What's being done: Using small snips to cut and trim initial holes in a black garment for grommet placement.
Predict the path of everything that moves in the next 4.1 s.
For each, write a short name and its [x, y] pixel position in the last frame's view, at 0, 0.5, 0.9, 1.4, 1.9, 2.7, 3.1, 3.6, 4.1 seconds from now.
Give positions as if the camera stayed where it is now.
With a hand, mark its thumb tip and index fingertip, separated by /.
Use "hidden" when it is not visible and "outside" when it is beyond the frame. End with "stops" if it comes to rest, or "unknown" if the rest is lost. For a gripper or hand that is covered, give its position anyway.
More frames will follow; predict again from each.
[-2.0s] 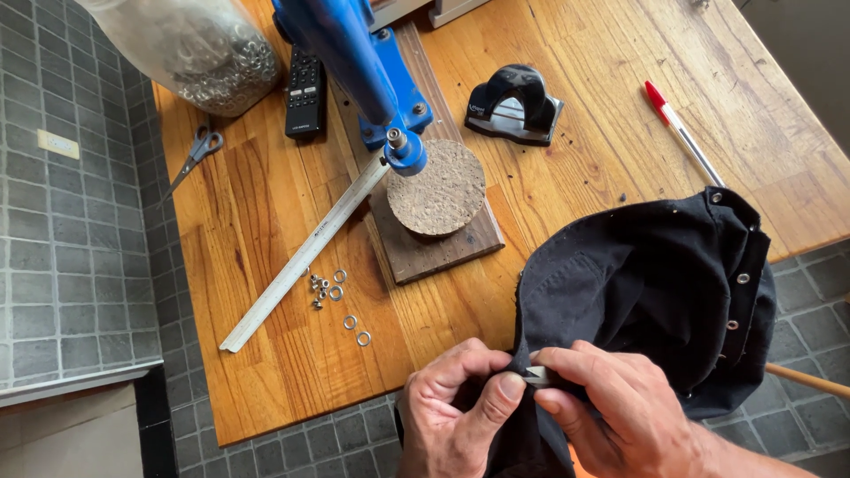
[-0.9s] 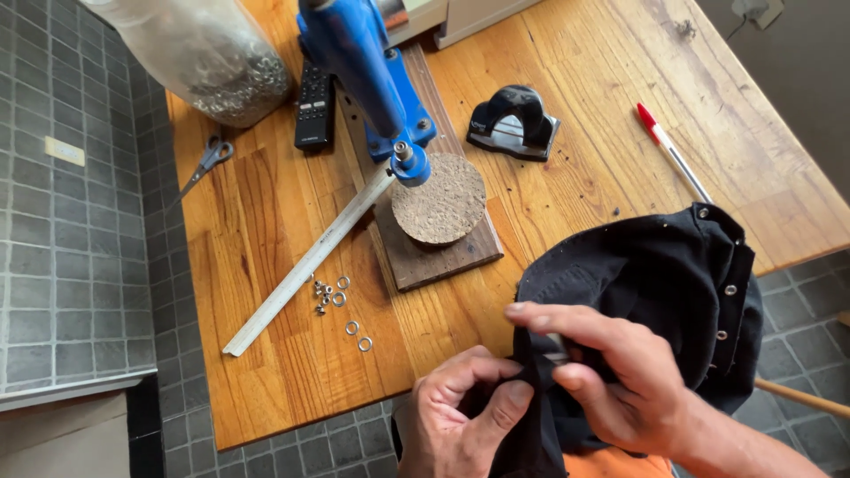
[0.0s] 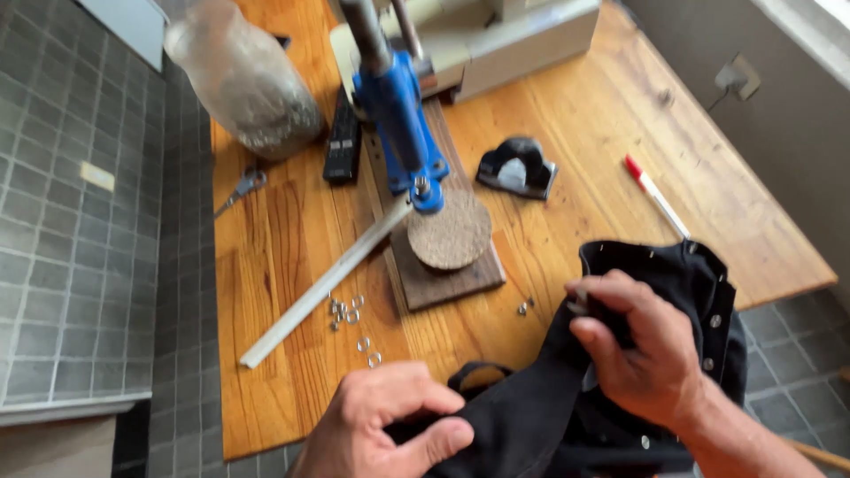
black garment: [598, 378] [592, 359] [591, 326] [596, 332] [601, 334] [603, 336] [603, 337] [605, 338] [592, 331]
small blue-handled thread snips: [582, 305] [595, 291] [573, 334] [544, 391] [527, 388] [526, 389] [525, 387] [529, 386] [567, 395]
left hand: [468, 431]/[460, 421] [498, 385]/[500, 385] [490, 393]/[481, 393] [485, 398]/[486, 391] [490, 400]/[496, 395] [490, 394]/[497, 392] [496, 391]/[499, 388] [499, 389]/[502, 386] [484, 380]/[485, 377]
right hand: [581, 323]/[582, 284] [593, 302]/[591, 270] [601, 469]/[581, 432] [533, 422]/[531, 350] [521, 406]/[529, 370] [523, 410]/[524, 372] [523, 402]/[527, 374] [524, 402]/[534, 383] [549, 420]/[562, 367]

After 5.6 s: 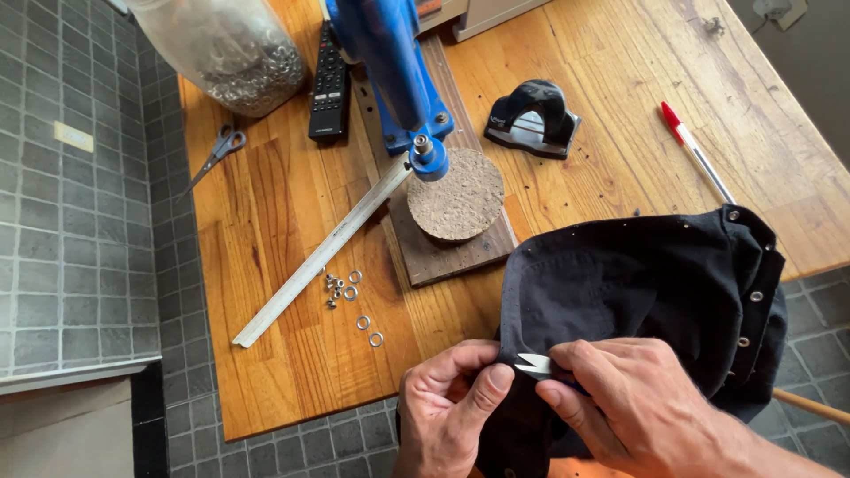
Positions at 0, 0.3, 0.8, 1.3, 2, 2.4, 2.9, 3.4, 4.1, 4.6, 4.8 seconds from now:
black garment: [630, 325] [632, 325] [634, 327] [632, 329] [632, 324] [634, 324] [637, 346] [640, 352] [648, 331] stops
small blue-handled thread snips: [549, 368] [548, 367] [547, 369] [547, 368] [550, 364] [550, 361] [563, 286] [568, 333] [576, 399] [565, 398] [566, 398]
left hand: [506, 372]/[512, 364] [510, 373]/[516, 365] [513, 375]/[518, 360] [515, 375]/[521, 361] [515, 374]/[519, 372] [516, 372]/[519, 365] [515, 372]/[533, 359] [516, 419]/[520, 395] [522, 412]/[513, 391] [525, 410]/[523, 383] [522, 411]/[527, 387]
right hand: [543, 394]/[563, 382] [541, 392]/[563, 385] [544, 393]/[567, 395] [542, 390]/[559, 391] [546, 385]/[562, 376] [545, 379]/[565, 381] [566, 304]/[547, 302] [626, 254]/[600, 269] [570, 431]/[569, 387] [557, 420]/[569, 394] [555, 415]/[569, 391]

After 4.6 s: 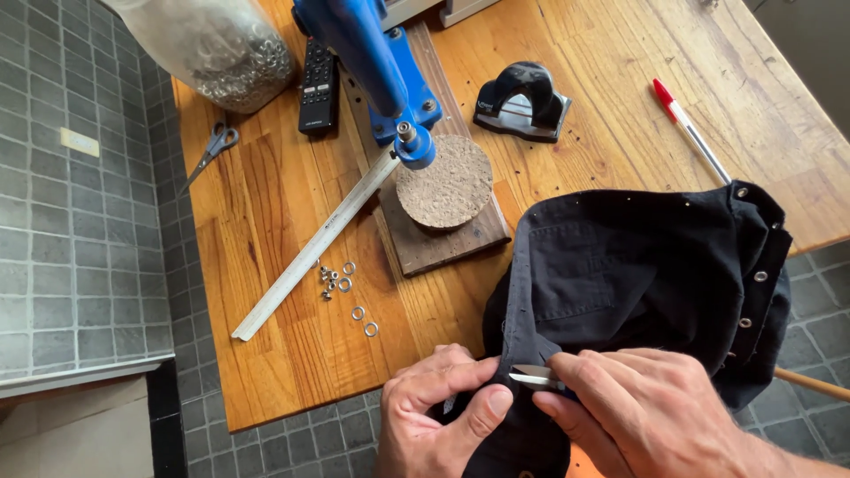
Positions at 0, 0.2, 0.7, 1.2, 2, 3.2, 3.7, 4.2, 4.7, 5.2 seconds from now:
left hand: [507, 392]/[506, 366] [504, 393]/[510, 370] [504, 387]/[514, 370] [508, 387]/[517, 371] [508, 382]/[520, 373] [515, 385]/[519, 383] [513, 386]/[516, 378] stops

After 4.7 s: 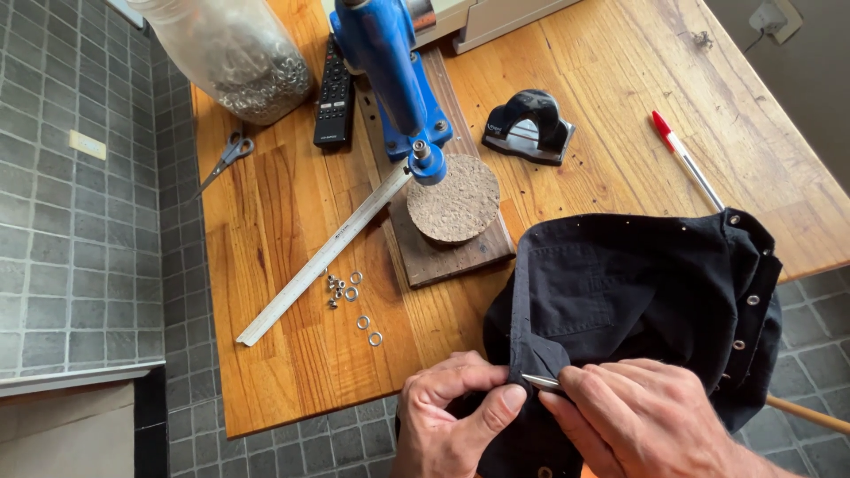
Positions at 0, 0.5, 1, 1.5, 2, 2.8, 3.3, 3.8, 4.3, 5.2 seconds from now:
small blue-handled thread snips: [554, 385] [560, 386] [564, 387] [559, 383] [583, 377] [564, 392] [562, 386] [578, 382] [567, 381] [571, 382]
left hand: [521, 391]/[521, 381] [520, 392]/[521, 383] [524, 390]/[524, 379] [526, 386]/[525, 383] [526, 394]/[521, 388] [534, 392]/[530, 388] [530, 389]/[535, 384] stops
right hand: [549, 400]/[565, 392] [551, 405]/[568, 390] [557, 406]/[575, 391] [552, 400]/[580, 406] [575, 398]/[581, 375] [560, 419]/[574, 413] [556, 410]/[564, 397] [572, 404]/[577, 380] [561, 403]/[570, 381] [566, 403]/[572, 374]

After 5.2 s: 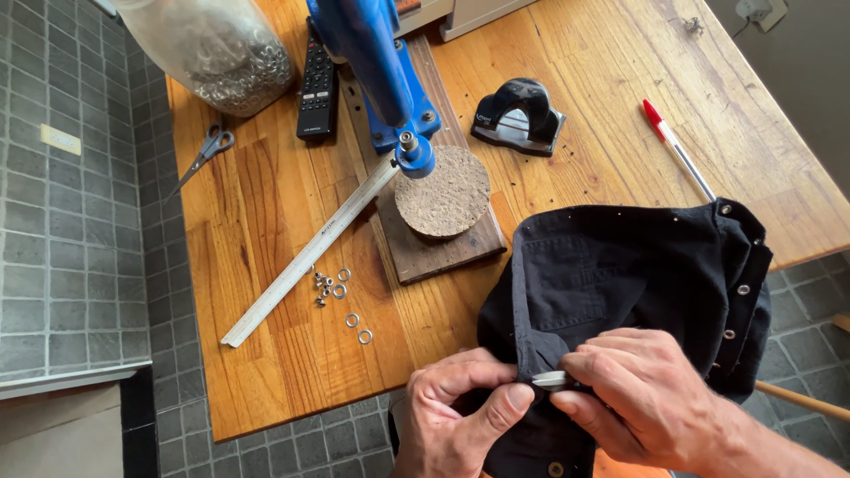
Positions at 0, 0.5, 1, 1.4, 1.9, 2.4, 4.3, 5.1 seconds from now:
black garment: [618, 325] [619, 325] [618, 323] [618, 324] [618, 332] [614, 328] [568, 377] [591, 427]
small blue-handled thread snips: [563, 380] [559, 378] [586, 364] [562, 402] [577, 436] [561, 387] [766, 149] [766, 149]
left hand: [528, 392]/[531, 384] [530, 388]/[531, 380] [527, 386]/[529, 384] [514, 395]/[512, 394] [516, 408]/[520, 391] [503, 404]/[514, 391] [250, 464]/[256, 456] outside
right hand: [558, 401]/[564, 372] [551, 394]/[561, 375] [600, 389]/[578, 361] [558, 434]/[554, 386] [554, 433]/[514, 388] [557, 419]/[552, 367] [649, 297]/[646, 293] unknown

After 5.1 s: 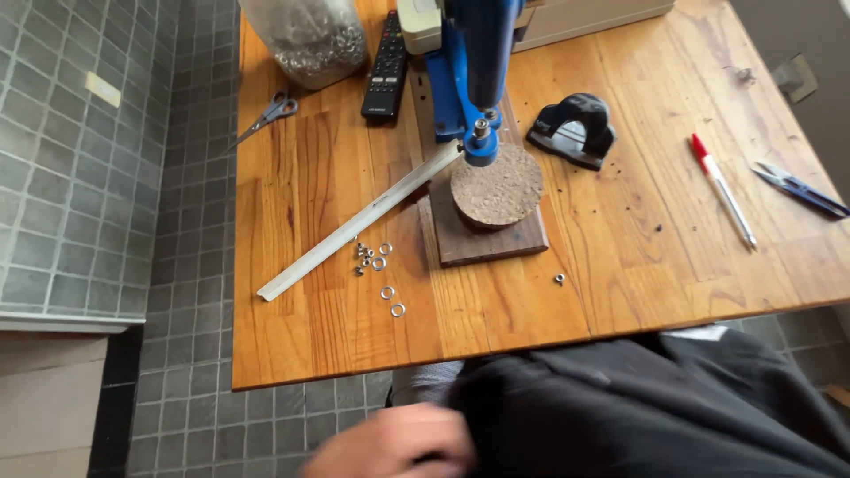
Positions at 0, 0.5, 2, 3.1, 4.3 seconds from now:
black garment: [624, 412] [697, 452] [637, 339] [545, 356] [527, 354]
left hand: [462, 468]/[456, 465] outside [495, 299]/[491, 305] [501, 377]/[491, 368] [365, 290]/[359, 265]

